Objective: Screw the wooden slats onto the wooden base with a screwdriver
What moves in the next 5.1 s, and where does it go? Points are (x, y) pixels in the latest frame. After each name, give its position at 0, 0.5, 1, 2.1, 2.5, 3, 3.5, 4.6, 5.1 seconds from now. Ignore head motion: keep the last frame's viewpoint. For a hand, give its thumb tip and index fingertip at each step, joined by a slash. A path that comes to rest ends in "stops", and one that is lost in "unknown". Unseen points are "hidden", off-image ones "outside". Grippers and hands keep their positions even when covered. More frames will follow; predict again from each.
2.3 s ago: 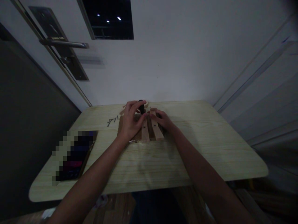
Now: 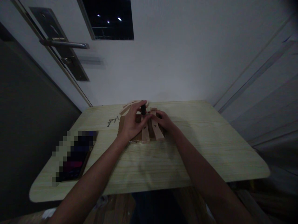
left hand: (149, 116)/(146, 102) (145, 114)/(144, 100) (146, 114)/(143, 98) (145, 113)/(138, 94) (147, 114)/(134, 94) (147, 115)/(140, 98) (147, 113)/(143, 99) (148, 113)/(144, 101) (145, 114)/(143, 98)

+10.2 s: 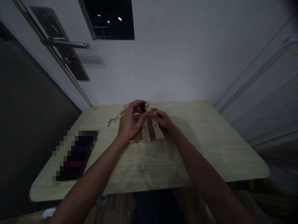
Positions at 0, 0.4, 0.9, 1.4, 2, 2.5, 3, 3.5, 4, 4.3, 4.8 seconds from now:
left hand: (146, 114)/(141, 101) (145, 114)/(141, 99) (147, 113)/(143, 101) (145, 113)/(141, 100) (145, 113)/(141, 101) (145, 114)/(142, 102) (144, 113)/(140, 100) (147, 112)/(143, 100) (148, 112)/(147, 106) (134, 117)/(136, 114) (135, 122)/(135, 119)
right hand: (150, 114)/(150, 117) (150, 115)/(148, 116) (152, 112)/(150, 116) (152, 112)/(149, 117) (151, 113)/(149, 117) (151, 112)/(150, 118) (151, 112)/(150, 117) (159, 107)/(155, 102) (143, 106)/(139, 101) (141, 105)/(140, 106) (140, 107)/(145, 105)

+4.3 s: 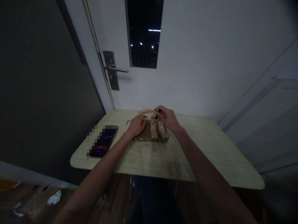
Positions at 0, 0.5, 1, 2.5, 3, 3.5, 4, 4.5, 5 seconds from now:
black-handled screwdriver: (159, 112) (159, 113) (163, 112) (166, 112) (166, 110) (164, 110) (162, 111) (162, 112) (160, 112)
left hand: (147, 121)/(149, 119) (147, 125)/(147, 123) (126, 124)/(128, 119) (152, 121)/(155, 120) (154, 123)/(156, 118) (155, 128)/(156, 124) (156, 128)/(156, 124) stops
right hand: (155, 112)/(154, 113) (154, 113)/(158, 112) (157, 114)/(162, 107) (160, 114)/(166, 106) (161, 112)/(164, 105) (159, 112)/(163, 104) (158, 112)/(161, 104) (158, 113)/(160, 106) (156, 115)/(159, 108)

